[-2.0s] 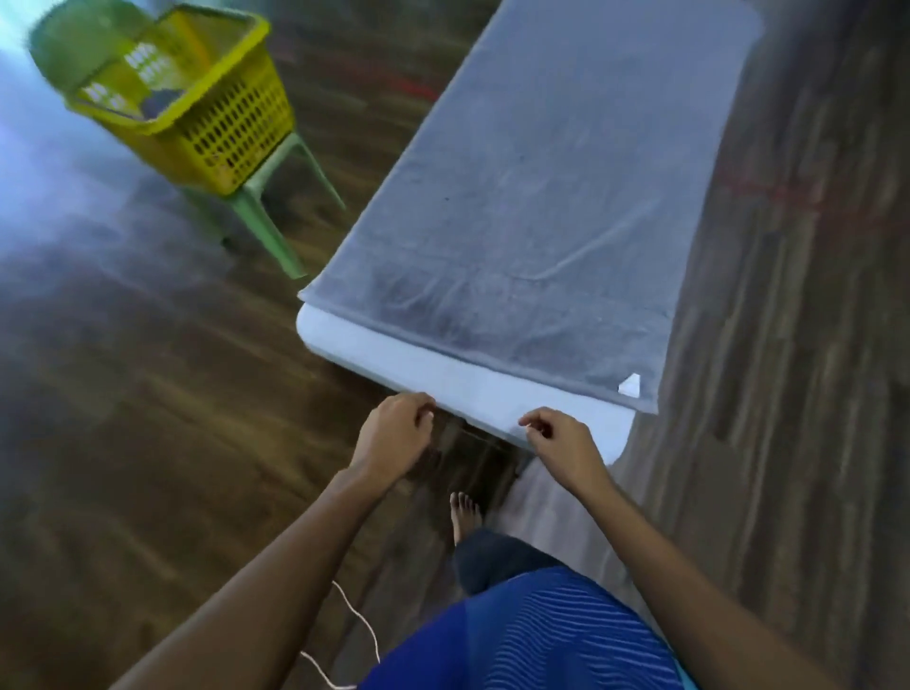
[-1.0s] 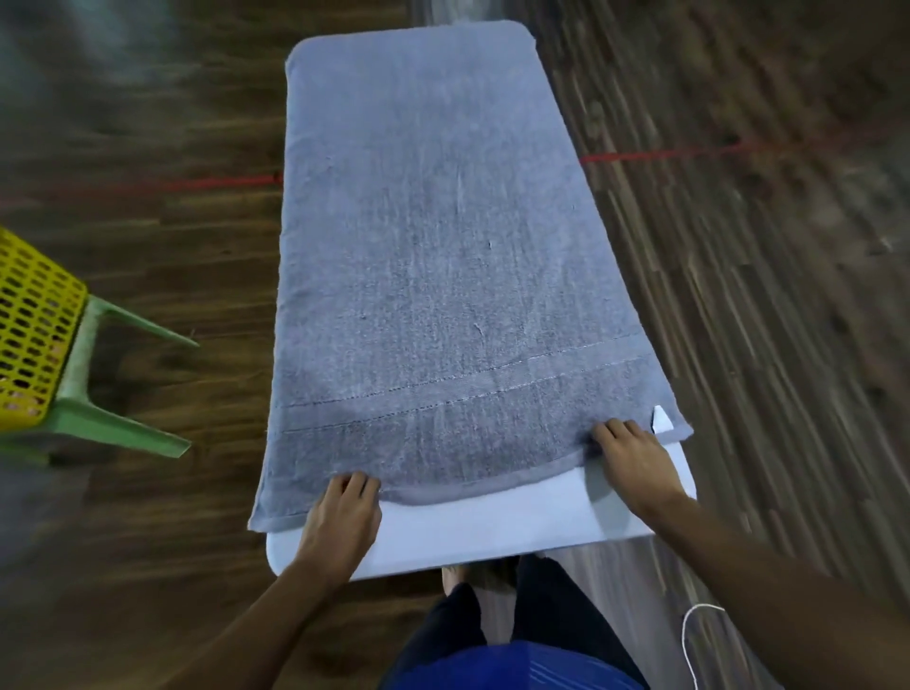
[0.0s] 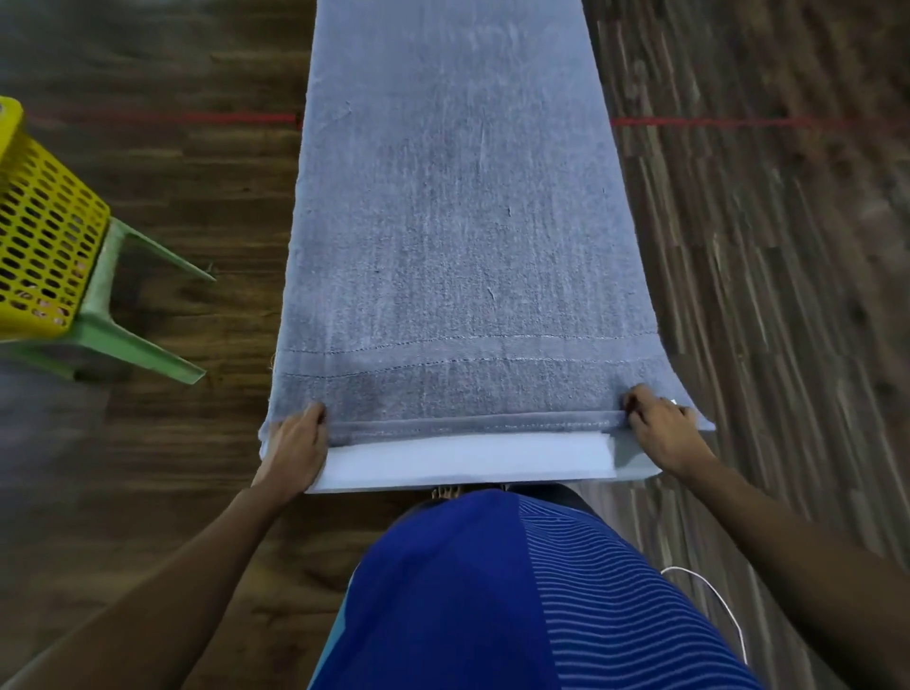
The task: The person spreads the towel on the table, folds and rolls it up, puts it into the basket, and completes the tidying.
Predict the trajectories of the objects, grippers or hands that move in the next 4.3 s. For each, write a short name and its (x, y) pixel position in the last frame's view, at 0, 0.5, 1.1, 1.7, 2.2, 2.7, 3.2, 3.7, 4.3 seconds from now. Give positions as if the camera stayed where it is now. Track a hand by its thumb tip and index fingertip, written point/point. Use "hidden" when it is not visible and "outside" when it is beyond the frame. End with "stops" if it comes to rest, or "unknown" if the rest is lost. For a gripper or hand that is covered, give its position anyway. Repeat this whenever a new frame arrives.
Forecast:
large grey towel: (466, 228) (464, 230) (469, 220) (466, 223) (468, 222) (467, 225) (467, 215) (467, 216) (464, 196)
left hand: (316, 425)/(322, 429) (324, 446)/(325, 423) (316, 427)/(326, 434) (331, 435)/(333, 420) (315, 410)/(321, 402) (343, 434)/(352, 411) (346, 414)/(349, 404) (346, 408)/(350, 414) (345, 411)/(350, 390)
right hand: (635, 415)/(628, 411) (624, 438)/(616, 412) (623, 412)/(612, 417) (616, 425)/(609, 412) (617, 391)/(620, 387) (606, 421)/(594, 398) (601, 409)/(592, 390) (599, 396)/(593, 395) (603, 401)/(592, 384)

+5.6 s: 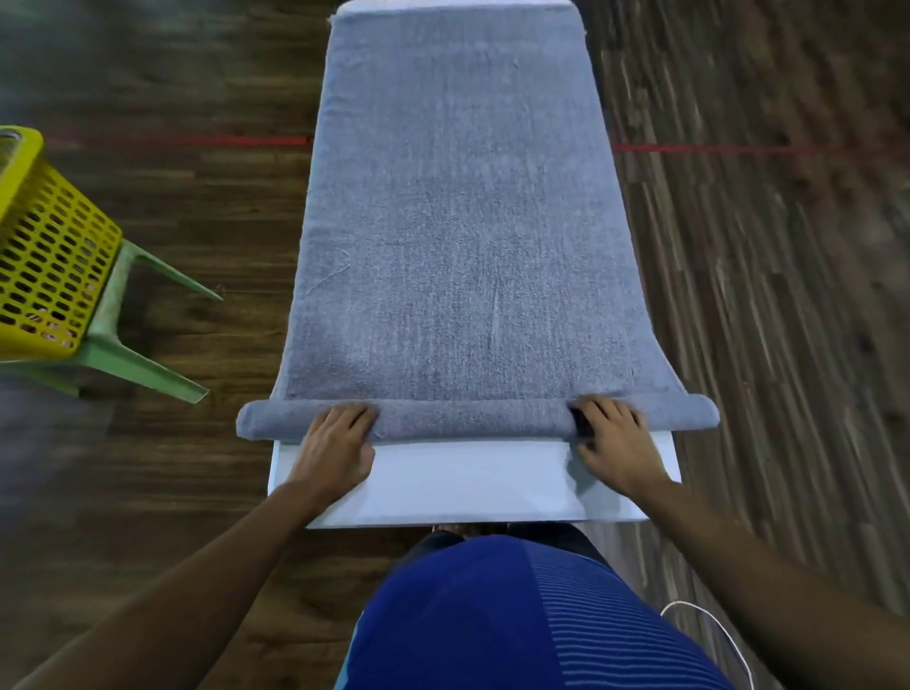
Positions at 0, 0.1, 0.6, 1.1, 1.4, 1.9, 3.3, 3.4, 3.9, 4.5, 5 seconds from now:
large grey towel: (466, 235) (465, 234) (464, 242) (465, 248) (466, 253) (464, 261) (467, 271) (468, 269) (470, 291) (467, 305) (467, 314)
left hand: (359, 447)/(368, 416) (352, 453)/(362, 417) (360, 416)/(362, 405) (366, 399)/(358, 417) (368, 400)/(367, 394) (355, 385)/(354, 383) (382, 420)/(371, 383) (364, 427)/(367, 389) (374, 399)/(369, 390) (363, 386)/(362, 378) (375, 394)/(368, 400)
right hand: (582, 444)/(575, 411) (583, 450)/(575, 412) (594, 419)/(586, 404) (579, 402)/(574, 395) (582, 423)/(578, 397) (586, 397)/(584, 379) (572, 418)/(564, 388) (572, 428)/(564, 393) (583, 396)/(580, 378) (589, 384)/(584, 370) (567, 409)/(563, 396)

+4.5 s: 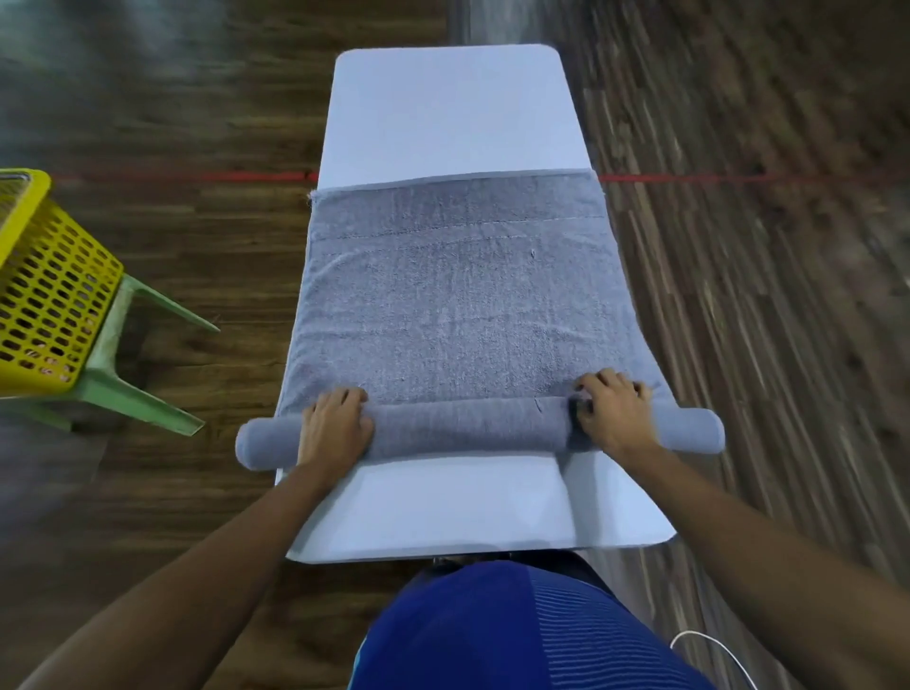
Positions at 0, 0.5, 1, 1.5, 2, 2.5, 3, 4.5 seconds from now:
large grey towel: (466, 334) (467, 342) (469, 342) (470, 366) (472, 378) (470, 398) (470, 392) (474, 324)
left hand: (366, 416)/(364, 408) (378, 424)/(371, 430) (358, 446)/(366, 411) (387, 436)/(376, 410) (376, 407)/(373, 391) (379, 424)/(375, 420) (392, 426)/(387, 413) (422, 354)/(393, 355)
right hand: (589, 409)/(583, 395) (568, 435)/(563, 421) (569, 439)/(561, 399) (551, 418)/(559, 399) (567, 398)/(570, 379) (560, 421)/(555, 403) (557, 424)/(553, 399) (534, 334)/(553, 333)

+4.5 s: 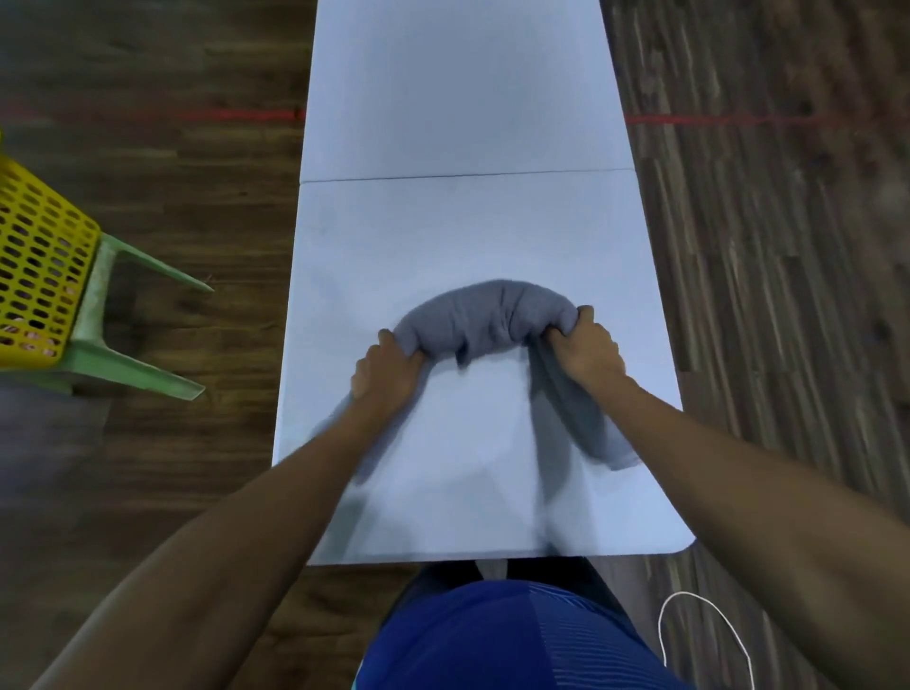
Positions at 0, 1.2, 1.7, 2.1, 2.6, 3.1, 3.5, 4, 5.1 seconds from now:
large grey towel: (483, 316) (472, 390) (391, 414) outside outside outside outside outside outside
left hand: (425, 351)/(393, 349) (400, 443)/(377, 405) (309, 447)/(294, 426) outside outside outside outside outside outside
right hand: (551, 329)/(572, 326) (454, 400)/(526, 351) (413, 394)/(431, 352) (40, 495)/(76, 422) outside outside outside outside outside

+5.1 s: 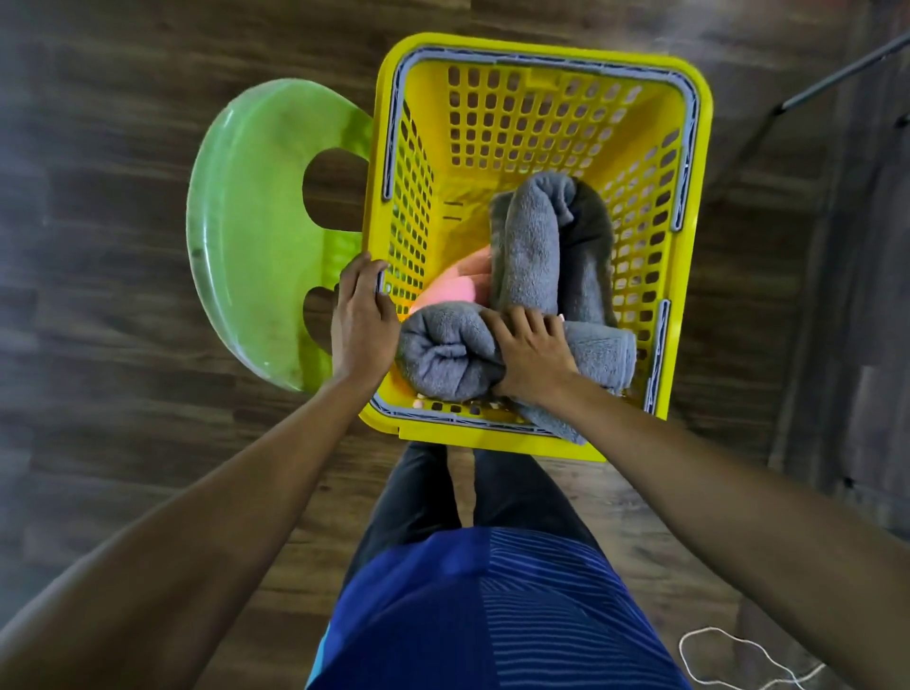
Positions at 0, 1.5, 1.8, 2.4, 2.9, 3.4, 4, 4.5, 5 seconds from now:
large grey towel: (505, 363) (487, 318) (487, 318) (487, 318) (487, 318) (487, 318) (515, 256) (540, 265) (550, 269)
rolled grey towel with white tag: (555, 249) (549, 231) (564, 233) (536, 108) (510, 339) (508, 364) stops
left hand: (380, 294)/(384, 264) (394, 249)/(384, 199) (397, 256)/(383, 201) (380, 240)/(374, 196) (366, 242)/(368, 205) (386, 249)/(386, 204) (517, 285)/(493, 255) (538, 310)/(521, 281) (536, 329)/(532, 299)
right hand: (492, 387)/(489, 312) (508, 264)/(599, 233) (547, 261)/(601, 252) (540, 164)/(604, 99) (526, 360)/(517, 299) (507, 305)/(504, 282) (532, 294)/(538, 298) (524, 263)/(490, 248) (548, 248)/(503, 253)

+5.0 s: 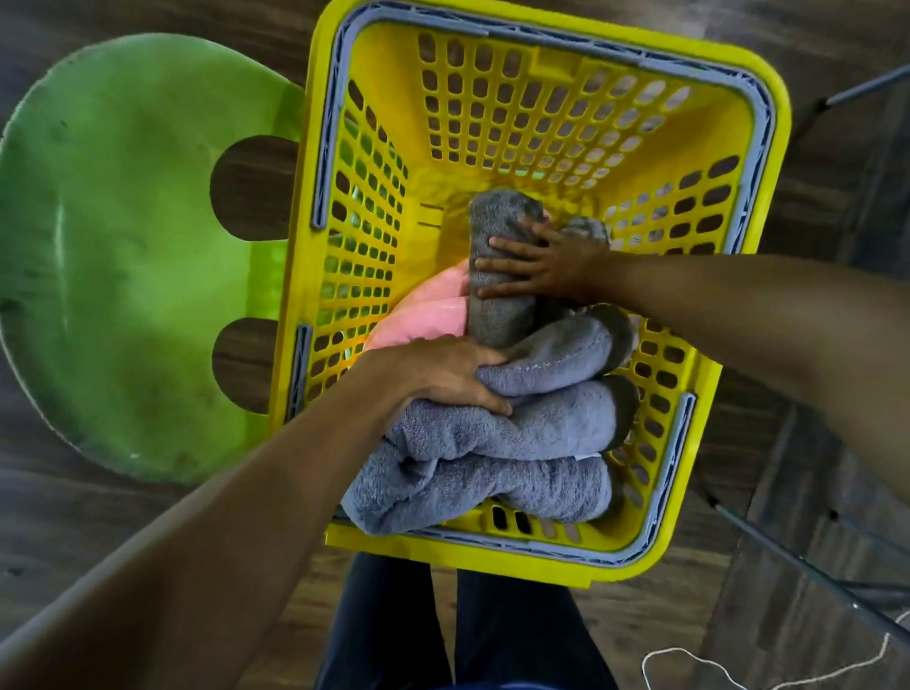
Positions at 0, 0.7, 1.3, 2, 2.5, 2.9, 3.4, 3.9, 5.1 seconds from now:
large grey towel: (540, 359) (542, 362) (553, 402) (513, 333) stops
rolled dark grey towel: (523, 263) (527, 272) (558, 260) (569, 210) (547, 187) (524, 222) (523, 225) (496, 222) (497, 229)
pink towel: (429, 310) (429, 310) (429, 310) (514, 276) (536, 297) (535, 313) (474, 302) stops
left hand: (517, 410)/(517, 357) (514, 409)/(512, 360) (515, 443)/(517, 395) (502, 287)/(484, 256) (499, 326)/(505, 280) (501, 340)/(507, 308) (468, 273)/(481, 258) (385, 258)/(376, 214) (322, 321)/(335, 239)
right hand: (543, 282)/(486, 285) (527, 286)/(505, 288) (594, 269)/(565, 224) (561, 234)/(613, 144) (560, 215)/(583, 127) (538, 244)/(518, 192) (541, 274)/(555, 200) (527, 235)/(520, 197) (497, 460)/(489, 338)

